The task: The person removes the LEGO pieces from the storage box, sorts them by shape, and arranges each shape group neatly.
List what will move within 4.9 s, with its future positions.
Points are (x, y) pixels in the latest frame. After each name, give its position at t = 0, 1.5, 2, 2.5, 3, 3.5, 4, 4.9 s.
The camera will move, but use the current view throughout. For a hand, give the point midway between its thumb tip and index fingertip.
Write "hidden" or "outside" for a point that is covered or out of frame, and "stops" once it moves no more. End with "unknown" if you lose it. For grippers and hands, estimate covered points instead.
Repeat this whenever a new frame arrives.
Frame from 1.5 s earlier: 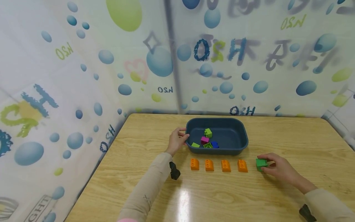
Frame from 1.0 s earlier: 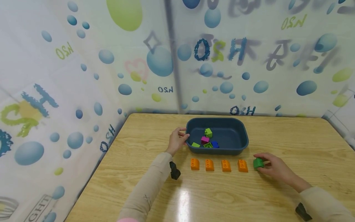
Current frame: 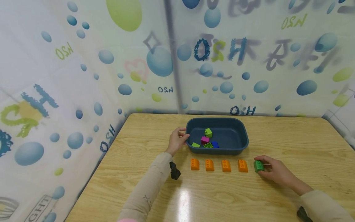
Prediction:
right hand: (253, 166) (256, 167) (257, 160) (247, 142) (227, 136) (215, 139) (212, 143) (211, 145)

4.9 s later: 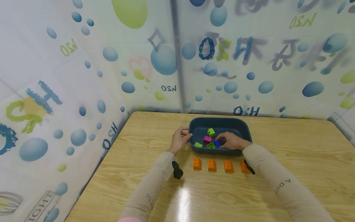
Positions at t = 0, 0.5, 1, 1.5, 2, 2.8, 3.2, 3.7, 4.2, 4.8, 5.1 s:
blue square LEGO brick: (218, 144) (218, 143) (218, 142) (219, 138) (219, 136) (215, 142) (210, 151) (202, 172) (198, 184) stops
right hand: (214, 145) (215, 144) (215, 144) (215, 139) (216, 138) (211, 142) (204, 152) (197, 172) (192, 185) stops

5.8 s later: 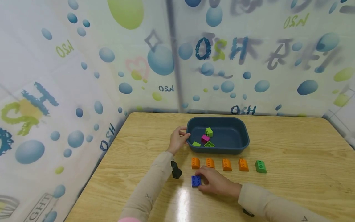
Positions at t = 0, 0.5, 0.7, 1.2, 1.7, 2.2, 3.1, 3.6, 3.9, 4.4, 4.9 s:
right hand: (193, 182) (193, 182) (194, 181) (199, 162) (203, 143) (205, 141) (204, 144) stops

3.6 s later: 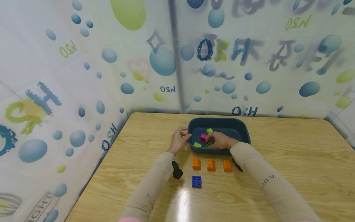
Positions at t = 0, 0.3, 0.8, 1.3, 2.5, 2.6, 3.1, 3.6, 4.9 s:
lime green square LEGO brick: (209, 145) (209, 144) (210, 144) (211, 144) (215, 140) (215, 140) (211, 147) (212, 156) (211, 184)
right hand: (205, 146) (205, 146) (204, 146) (206, 146) (210, 138) (210, 139) (206, 146) (206, 157) (205, 186)

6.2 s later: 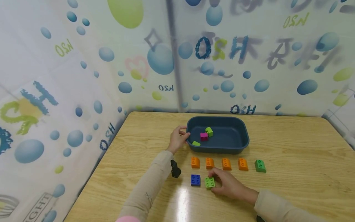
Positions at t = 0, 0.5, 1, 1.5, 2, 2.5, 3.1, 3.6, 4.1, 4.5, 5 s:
right hand: (207, 185) (206, 183) (206, 182) (206, 182) (207, 162) (205, 140) (209, 126) (207, 125) (205, 129) (205, 131) (205, 133)

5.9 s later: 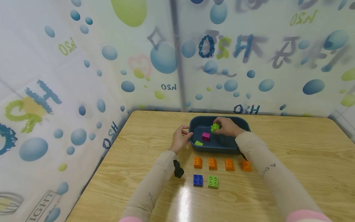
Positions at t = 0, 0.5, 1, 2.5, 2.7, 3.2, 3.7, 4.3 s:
lime green square LEGO brick: (215, 128) (217, 126) (215, 131) (227, 173) (229, 180) (229, 184) stops
right hand: (211, 128) (213, 126) (211, 132) (224, 173) (225, 180) (226, 185) stops

